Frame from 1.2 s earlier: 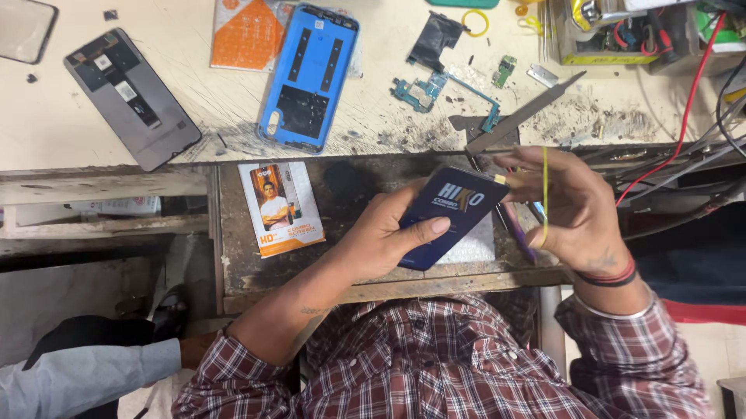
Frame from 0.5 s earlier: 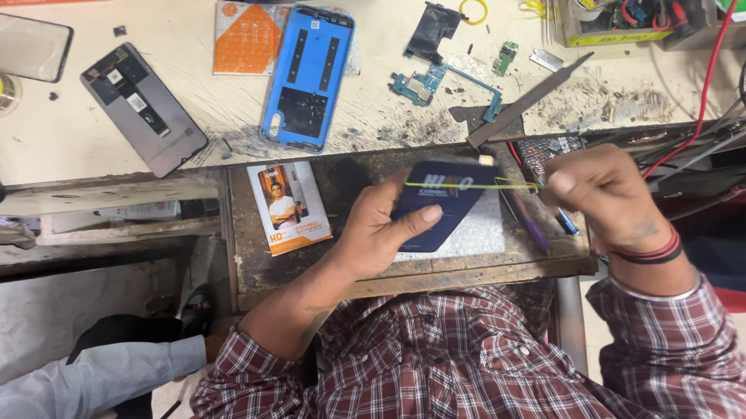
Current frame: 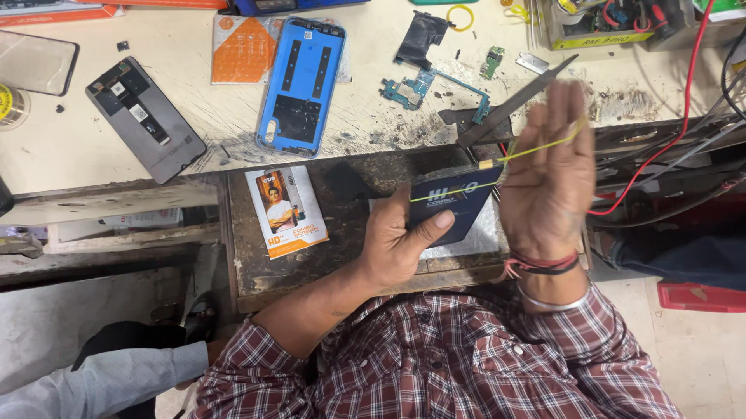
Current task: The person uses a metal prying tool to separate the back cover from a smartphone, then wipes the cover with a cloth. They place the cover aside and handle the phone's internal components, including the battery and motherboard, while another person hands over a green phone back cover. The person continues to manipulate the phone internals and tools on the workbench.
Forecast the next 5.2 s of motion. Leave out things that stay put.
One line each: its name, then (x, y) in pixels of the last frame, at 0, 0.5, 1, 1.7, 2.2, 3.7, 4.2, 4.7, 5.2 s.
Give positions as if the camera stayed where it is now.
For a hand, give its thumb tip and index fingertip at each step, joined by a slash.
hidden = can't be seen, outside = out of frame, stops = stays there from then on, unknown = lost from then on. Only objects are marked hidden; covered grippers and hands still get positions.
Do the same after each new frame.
smartphone with black HIKO screen: (455, 205) (461, 234) (433, 190) (462, 213) (433, 225) (432, 230) (437, 226) stops
yellow rubber band: (504, 163) (470, 214) (436, 158) (463, 194) (401, 236) hidden hidden hidden hidden
blue precision screwdriver: (541, 200) (541, 200) (541, 200) (541, 200) (541, 200) (494, 227) (476, 105) (393, 79) (393, 84)
left hand: (447, 212)/(451, 186) (462, 248)/(472, 216) (415, 188)/(430, 165) (416, 209)/(420, 175) (421, 262)/(424, 205) (444, 236)/(457, 208) (449, 192)/(441, 190) (454, 195)/(447, 194) (457, 196)/(450, 196)
right hand: (574, 131)/(583, 86) (480, 233)/(456, 196) (465, 218)/(456, 198) (468, 238)/(463, 220) (466, 246)/(452, 222) (506, 242)/(513, 229) (490, 108)/(503, 101) (401, 75)/(415, 73) (402, 77)/(416, 76)

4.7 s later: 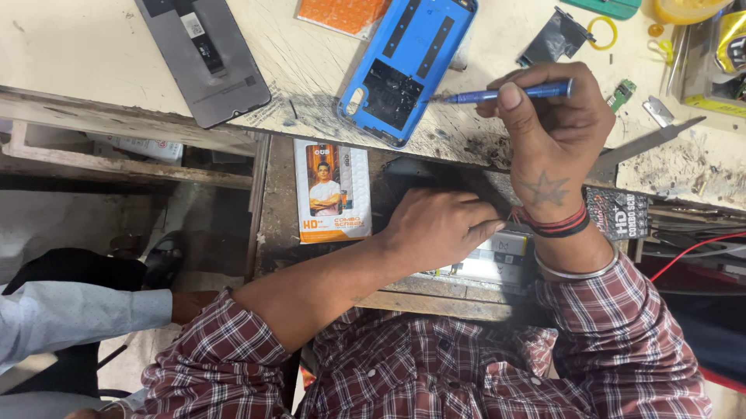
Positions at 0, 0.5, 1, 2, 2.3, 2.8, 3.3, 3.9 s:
blue precision screwdriver: (507, 93) (501, 96) (537, 84) (511, 84) (505, 90) (503, 95) (502, 99) (500, 101)
left hand: (499, 229)/(488, 222) (501, 230)/(489, 225) (499, 209)/(494, 200) (423, 114)/(416, 84) (429, 114)/(421, 101) (424, 116)/(416, 107) (422, 117)/(414, 110) (419, 115)/(410, 110)
right hand: (506, 88)/(519, 89) (502, 89)/(515, 92) (565, 71)/(561, 78) (539, 71)/(535, 72) (531, 76)/(529, 75) (525, 82)/(526, 81) (522, 86)/(524, 85) (520, 89)/(522, 87)

